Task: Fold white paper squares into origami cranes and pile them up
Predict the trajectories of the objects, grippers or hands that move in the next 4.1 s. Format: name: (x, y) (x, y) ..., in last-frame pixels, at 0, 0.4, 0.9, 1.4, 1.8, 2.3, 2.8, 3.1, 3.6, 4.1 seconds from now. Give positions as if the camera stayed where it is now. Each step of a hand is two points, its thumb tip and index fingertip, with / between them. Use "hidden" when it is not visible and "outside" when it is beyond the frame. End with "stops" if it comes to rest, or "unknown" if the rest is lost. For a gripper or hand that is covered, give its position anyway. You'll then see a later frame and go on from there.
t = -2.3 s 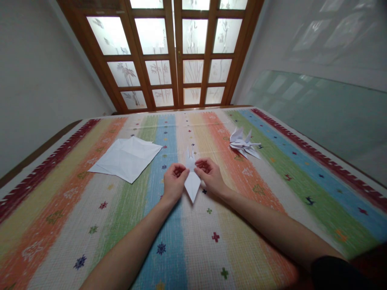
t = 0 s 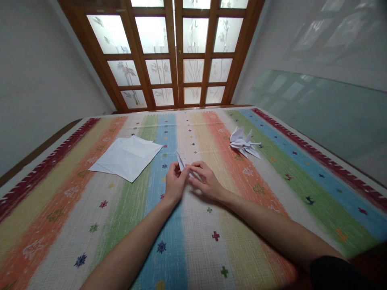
white origami crane: (182, 164) (188, 174) (190, 172) (193, 170) (189, 167) (190, 169) (189, 173) (190, 164) stops
left hand: (188, 167)/(185, 166) (184, 164)/(182, 164) (188, 169)/(181, 158) (187, 169)/(180, 160) (185, 167)/(175, 157) (188, 167)/(182, 160) (185, 166)/(178, 158) (189, 170)/(185, 157) (189, 167)/(185, 161) (189, 167)/(188, 170)
right hand: (189, 179)/(184, 168) (196, 171)/(187, 165) (192, 175)/(192, 173) (192, 175)/(194, 168) (199, 167)/(196, 165) (195, 168)/(194, 164) (193, 173)/(191, 169) (193, 172)/(196, 173) (192, 175)/(195, 163) (191, 177)/(195, 167)

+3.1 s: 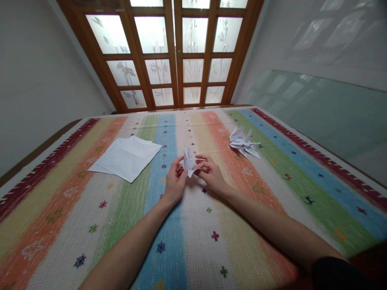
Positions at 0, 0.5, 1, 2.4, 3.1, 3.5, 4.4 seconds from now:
left hand: (189, 170)/(184, 158) (189, 167)/(184, 161) (189, 167)/(187, 170) (191, 172)/(193, 174) (194, 172)/(187, 167) (192, 170)/(186, 173) (186, 173)/(188, 179)
right hand: (193, 172)/(195, 173) (191, 176)/(194, 163) (191, 177)/(195, 167) (194, 174)/(202, 175) (193, 173)/(203, 169) (192, 172)/(196, 168) (193, 178)/(194, 175)

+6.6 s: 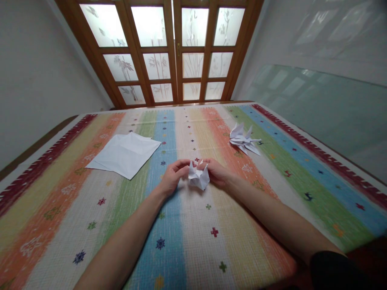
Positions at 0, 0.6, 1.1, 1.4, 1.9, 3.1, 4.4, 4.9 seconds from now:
white origami crane: (198, 176) (197, 182) (197, 179) (200, 181) (201, 185) (218, 143) (223, 139) (223, 139)
white paper square: (128, 155) (128, 155) (128, 155) (128, 155) (128, 155) (128, 155) (128, 152) (150, 150)
left hand: (190, 168)/(192, 164) (203, 181)/(201, 176) (200, 172)/(201, 171) (203, 173)/(203, 172) (205, 175)/(205, 175) (191, 170)/(186, 162) (139, 170)/(140, 168) (156, 166)/(159, 170)
right hand: (197, 170)/(199, 169) (192, 166)/(195, 163) (202, 170)/(196, 171) (204, 173)/(204, 178) (204, 175)/(202, 180) (228, 146)/(225, 147) (215, 169)/(212, 167) (212, 172)/(208, 164)

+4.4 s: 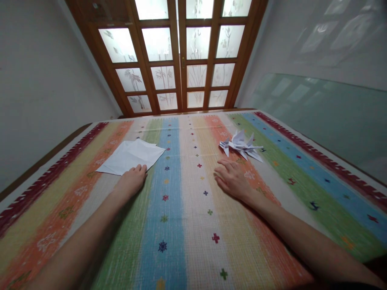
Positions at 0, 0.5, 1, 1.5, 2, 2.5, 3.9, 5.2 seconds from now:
white paper square: (135, 157) (156, 156) (195, 182) (204, 163) (199, 168) (195, 168) (196, 173) (191, 166)
left hand: (144, 174)/(146, 172) (160, 170)/(163, 175) (200, 190)/(204, 182) (180, 178)/(181, 180) (177, 173)/(176, 166) (171, 179)/(181, 174) (193, 183)/(188, 165) (202, 180)/(203, 180)
right hand: (217, 175)/(215, 173) (214, 177)/(210, 170) (212, 188)/(203, 187) (220, 168)/(216, 169) (219, 167)/(223, 152) (217, 175)/(212, 173) (203, 184)/(202, 165) (210, 189)/(209, 171)

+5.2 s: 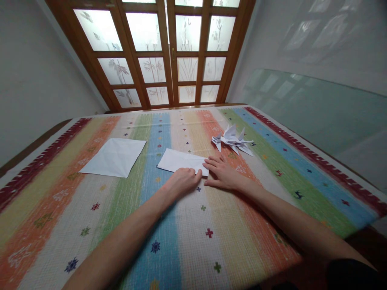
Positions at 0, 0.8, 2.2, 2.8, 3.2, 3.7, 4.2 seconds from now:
white paper square: (183, 163) (172, 169) (179, 162) (186, 172) (187, 171) (188, 170) (189, 165)
left hand: (195, 176)/(196, 176) (179, 177)/(178, 184) (172, 160)/(169, 157) (179, 179)/(183, 170) (181, 179)/(185, 168) (184, 183)/(184, 177) (178, 174)/(181, 175)
right hand: (203, 184)/(201, 167) (196, 171)/(198, 174) (203, 168)/(200, 156) (197, 181)/(196, 182) (196, 172)/(201, 171) (208, 172)/(210, 167) (210, 166)/(205, 154)

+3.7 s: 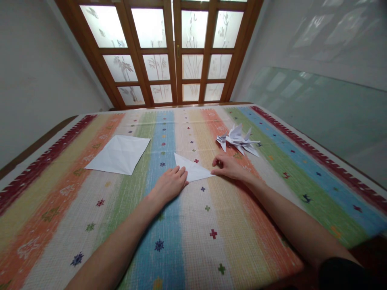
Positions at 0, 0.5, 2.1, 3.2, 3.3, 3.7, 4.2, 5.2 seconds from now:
white paper square: (192, 169) (194, 165) (188, 167) (197, 171) (199, 171) (196, 173) (193, 180) (189, 185)
left hand: (187, 182)/(187, 176) (182, 173)/(185, 174) unknown
right hand: (212, 172)/(215, 167) (214, 166)/(209, 153) (190, 182)/(188, 169) (196, 171)/(204, 154) (197, 168)/(210, 150) (196, 168)/(205, 148) (197, 172)/(192, 165) (192, 197)/(197, 192)

